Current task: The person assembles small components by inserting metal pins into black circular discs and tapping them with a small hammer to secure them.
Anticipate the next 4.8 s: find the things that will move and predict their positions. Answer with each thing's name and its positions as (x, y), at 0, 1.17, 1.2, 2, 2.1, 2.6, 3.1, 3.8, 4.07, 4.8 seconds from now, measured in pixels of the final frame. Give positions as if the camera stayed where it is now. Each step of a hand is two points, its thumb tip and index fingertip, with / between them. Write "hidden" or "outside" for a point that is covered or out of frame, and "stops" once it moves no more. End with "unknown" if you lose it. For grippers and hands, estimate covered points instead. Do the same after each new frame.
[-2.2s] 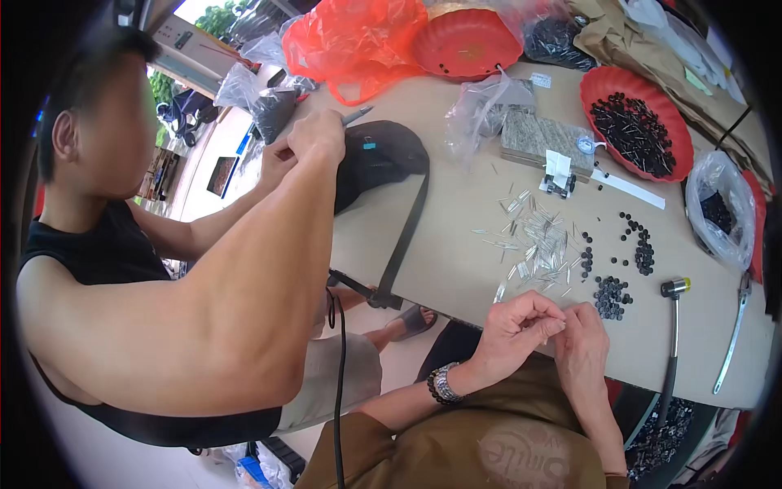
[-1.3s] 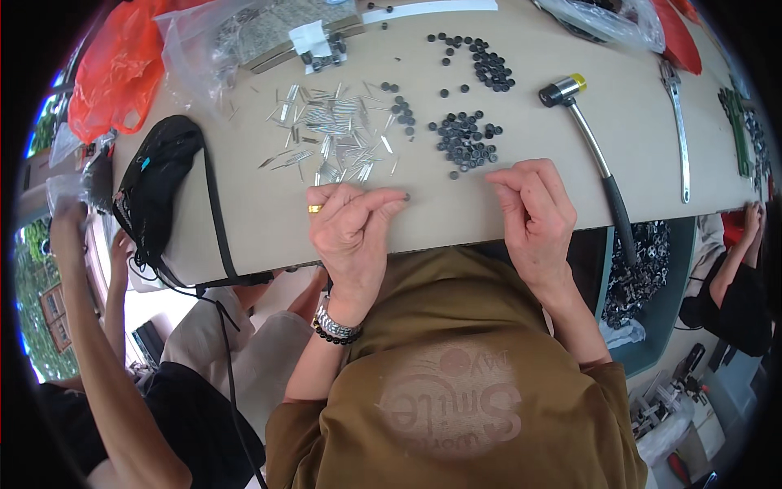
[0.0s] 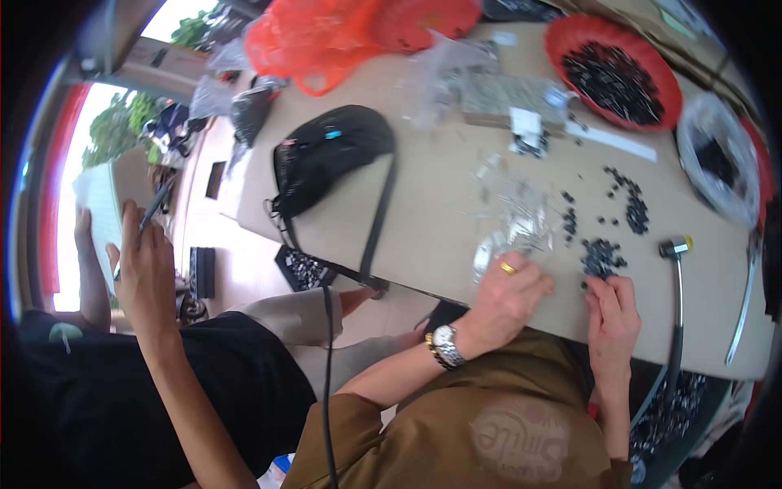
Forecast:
small hammer with yellow and black head: (678, 312) (678, 312) (678, 312) (678, 312) (678, 312) (678, 312) (678, 312) (678, 312) (678, 313) (600, 326)
small black disc: (585, 286) (574, 283) (575, 284) (548, 281) (546, 281) hidden hidden (545, 283) (540, 276) (543, 276)
left hand: (538, 294)/(544, 283) (538, 285)/(539, 277) (539, 285)/(539, 276) (536, 287)/(540, 278) (536, 286)/(540, 280) (535, 284)/(540, 280) (535, 286)/(540, 281) (538, 287)/(541, 280) (534, 280)/(537, 273) (540, 278)/(538, 275)
right hand: (592, 298)/(593, 285) (582, 286)/(580, 278) (583, 286)/(581, 277) (550, 287)/(555, 278) (548, 286)/(552, 278) (554, 289)/(552, 282) (552, 291)/(551, 282) (658, 283)/(677, 263) (672, 296)/(685, 275) (591, 323)/(584, 287)

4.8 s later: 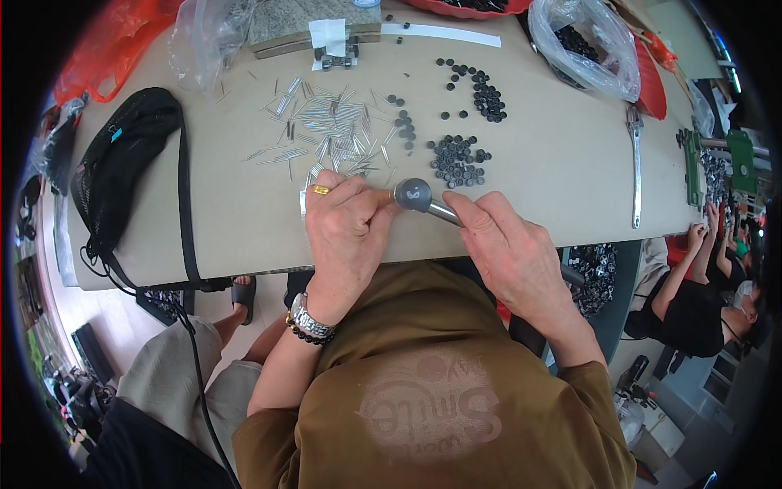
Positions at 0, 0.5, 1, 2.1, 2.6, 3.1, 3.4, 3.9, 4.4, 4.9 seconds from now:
small hammer with yellow and black head: (486, 235) (506, 228) (563, 197) (560, 192) stops
metal pin with black disc: (393, 198) (396, 201) (357, 152) (330, 72) (329, 72) (325, 74) (326, 70) (330, 70) (332, 71) (356, 104)
small black disc: (394, 201) (398, 200) (359, 149) hidden hidden hidden hidden hidden hidden hidden
left hand: (391, 205)/(387, 202) (388, 208)/(389, 200) (363, 166)/(359, 156) (330, 79)/(315, 75) (327, 81)/(315, 77) (326, 84)/(309, 82) (327, 80)/(313, 78) (327, 77)/(316, 73) (326, 76)/(321, 73) (321, 77)/(321, 72)
right hand: (472, 234)/(451, 198) (479, 227)/(470, 188) (548, 182)/(555, 161) (545, 177)/(551, 158) unknown

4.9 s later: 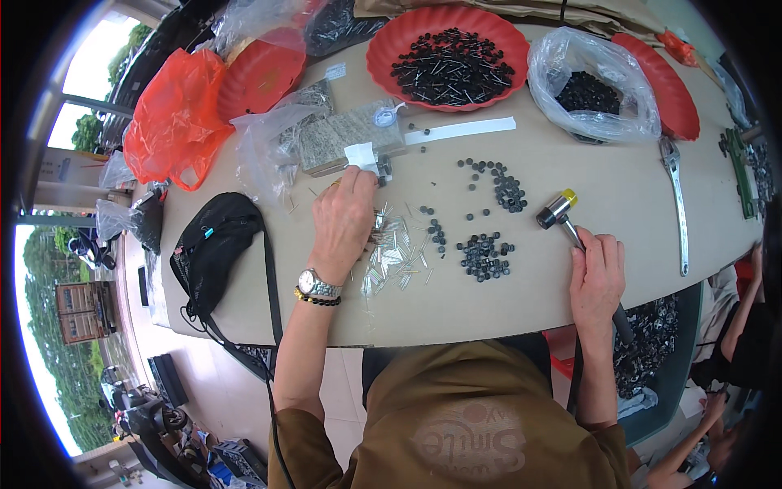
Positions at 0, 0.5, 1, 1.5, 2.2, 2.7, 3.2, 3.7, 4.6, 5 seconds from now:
small hammer with yellow and black head: (591, 263) (581, 293) (536, 327) (525, 319) (596, 266) (596, 267) (598, 273) stops
metal pin with black disc: (398, 215) (423, 257) (449, 290) (449, 284) hidden hidden hidden hidden hidden hidden
small black disc: hidden (425, 255) (449, 289) hidden hidden hidden hidden hidden hidden hidden
thin metal pin: hidden hidden hidden hidden hidden (429, 274) (425, 282) (435, 291) (453, 317) (455, 320)
small black disc: hidden hidden hidden hidden hidden hidden (504, 269) (488, 294) (460, 317) (461, 320)
left hand: (369, 188)/(368, 184) (425, 260)/(424, 256) (448, 292)/(444, 292) (446, 290)/(444, 289) (451, 81)/(426, 59) (437, 279)/(426, 274) (420, 283)/(416, 284) (432, 293)/(431, 289) (446, 317)/(440, 314) (451, 323)/(443, 319)
right hand: (579, 249)/(581, 230) (572, 277)/(568, 248) (511, 319)/(500, 290) (511, 315)/(486, 286) (579, 248)/(583, 223) (572, 254)/(578, 233) (513, 272)/(517, 266) (494, 296)/(496, 285) (470, 315)/(463, 313) (469, 318)/(465, 316)

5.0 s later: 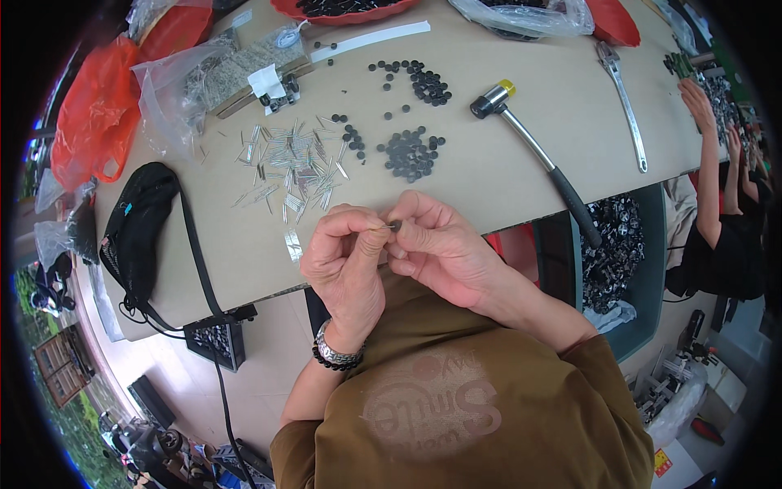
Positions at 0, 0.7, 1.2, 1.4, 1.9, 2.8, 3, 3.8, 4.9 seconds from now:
small hammer with yellow and black head: (547, 164) (547, 164) (547, 164) (547, 164) (547, 164) (547, 164) (547, 164) (547, 164) (473, 231)
thin metal pin: (387, 225) (391, 227) (371, 204) hidden hidden hidden hidden (382, 205) (378, 199)
small black disc: (396, 225) (396, 226) (375, 204) hidden hidden hidden hidden hidden hidden
small black disc: hidden hidden (441, 139) (434, 142) (455, 145) (378, 202) (380, 203) (384, 203) hidden
left hand: (383, 229)/(373, 226) (380, 223)/(375, 225) (363, 199)/(359, 200) (369, 201)/(366, 202) (371, 203)/(370, 205) (374, 208)/(374, 201) stops
right hand: (404, 220)/(399, 219) (403, 223)/(400, 225) (452, 148)/(451, 129) (446, 143)/(447, 136) (461, 140)/(461, 135) (388, 205)/(383, 194) (391, 205)/(385, 196) (526, 149)/(534, 117) (465, 231)/(428, 195)

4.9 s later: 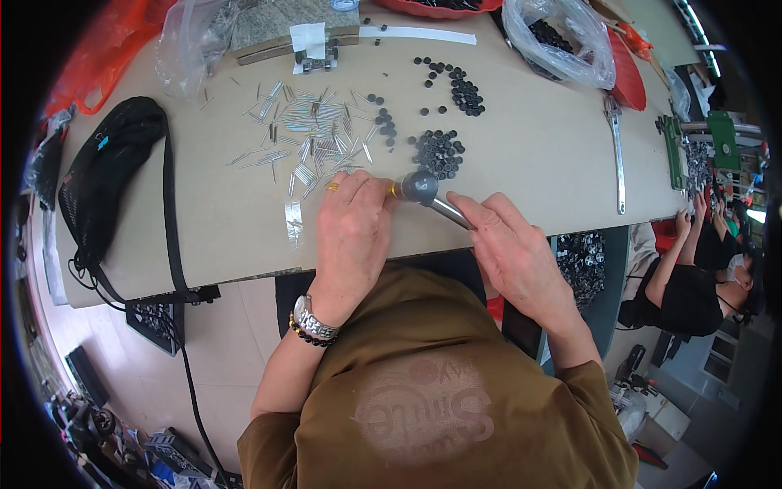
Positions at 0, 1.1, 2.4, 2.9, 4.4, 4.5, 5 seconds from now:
small hammer with yellow and black head: (491, 240) (549, 195) (549, 191) (550, 193) (548, 187) stops
thin metal pin: (392, 192) (310, 79) hidden hidden hidden hidden hidden
left hand: (380, 201)/(387, 192) (307, 86)/(300, 83) (304, 73)/(297, 79) (304, 71)/(300, 66) (370, 151)/(372, 143) (375, 150)/(377, 144) (381, 149)/(382, 144)
right hand: (476, 238)/(453, 197) (537, 181)/(542, 154) stops

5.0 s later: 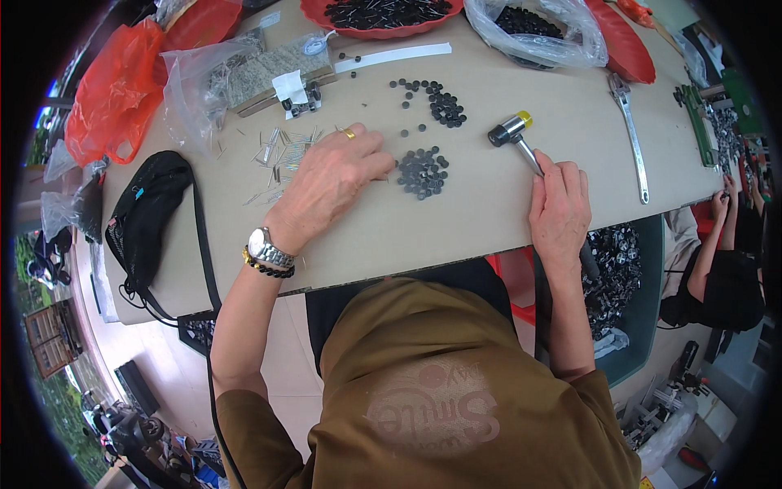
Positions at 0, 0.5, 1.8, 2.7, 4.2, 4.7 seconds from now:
thin metal pin: hidden (357, 172) (371, 211) hidden (411, 214) (408, 214)
small black disc: hidden hidden (401, 202) (405, 208) (416, 212) (414, 213)
left hand: (374, 175)/(374, 169) (351, 177)/(355, 176) (368, 211)/(359, 210) (414, 255)/(414, 251) (403, 220)/(402, 212) (402, 213)/(401, 206)
right hand: (540, 179)/(540, 152) (529, 180)/(530, 151) (441, 218)/(414, 189) (468, 219)/(443, 196) (492, 220)/(472, 195) (518, 216)/(506, 199)

